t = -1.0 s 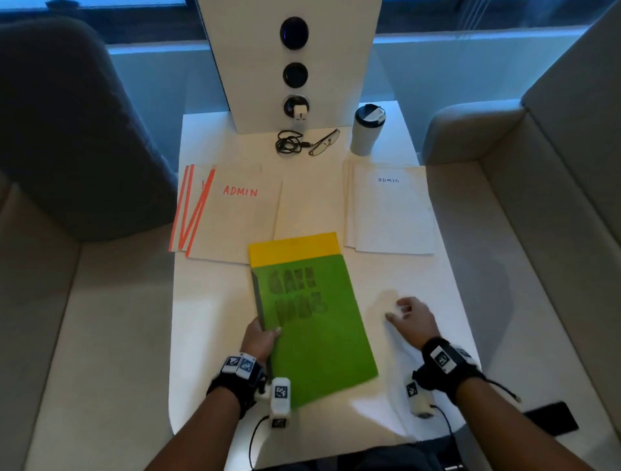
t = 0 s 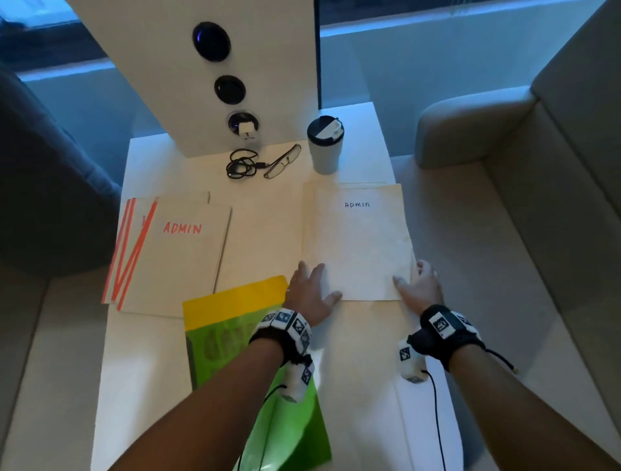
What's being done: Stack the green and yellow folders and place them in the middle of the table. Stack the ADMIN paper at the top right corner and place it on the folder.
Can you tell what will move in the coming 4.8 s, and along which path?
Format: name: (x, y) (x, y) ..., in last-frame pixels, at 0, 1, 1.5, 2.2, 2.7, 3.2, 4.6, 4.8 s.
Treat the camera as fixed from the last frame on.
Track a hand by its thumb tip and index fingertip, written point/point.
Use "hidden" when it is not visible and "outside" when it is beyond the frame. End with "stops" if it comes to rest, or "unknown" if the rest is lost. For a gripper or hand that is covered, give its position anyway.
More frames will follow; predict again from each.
green and yellow folders: (250, 369) (250, 369) (250, 369) (265, 301) (274, 291) stops
paper stack with black ADMIN lettering: (357, 243) (318, 365) (235, 460) (249, 420) (254, 403) stops
red-spined ADMIN paper stack: (173, 255) (173, 255) (173, 255) (173, 255) (173, 256) (179, 258) (191, 413) (196, 417)
left hand: (339, 295)/(321, 267) (275, 383)/(270, 351) outside/(205, 446) (233, 426)/(225, 392) (143, 309)/(129, 304) (150, 288)/(109, 292) outside/(133, 427) outside/(129, 435)
right hand: (396, 278)/(416, 265) (382, 409)/(387, 370) outside/(327, 449) (312, 429)/(344, 407) (248, 390)/(251, 358) (283, 378)/(273, 346) (172, 464)/(182, 421) (203, 460)/(204, 422)

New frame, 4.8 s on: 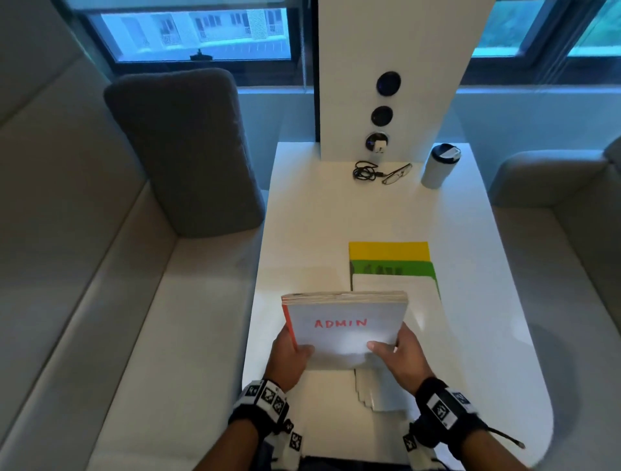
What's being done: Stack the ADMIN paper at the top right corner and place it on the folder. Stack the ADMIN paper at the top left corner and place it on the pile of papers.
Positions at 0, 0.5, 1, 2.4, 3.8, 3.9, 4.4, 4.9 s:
green and yellow folders: (391, 263) (391, 263) (389, 265) (432, 274) (399, 219) (411, 223) (456, 217) (451, 209)
paper stack with black ADMIN lettering: (419, 320) (419, 320) (404, 279) (433, 287) hidden hidden hidden hidden
red-spined ADMIN paper stack: (344, 330) (403, 342) (403, 350) (421, 312) (427, 302) (441, 303) (468, 270) (462, 262)
left hand: (310, 350)/(310, 324) (380, 354)/(362, 334) (392, 349)/(351, 334) (393, 328)/(384, 302) (410, 302)/(403, 289) (424, 301)/(416, 289) (406, 309)/(393, 295) (385, 348)/(381, 333)
right hand: (371, 345)/(375, 319) (433, 352)/(445, 332) (429, 352)/(445, 335) (426, 326)/(466, 298) (471, 348)/(461, 332) (465, 338)/(460, 323) (481, 285)/(474, 304) (471, 274)/(471, 300)

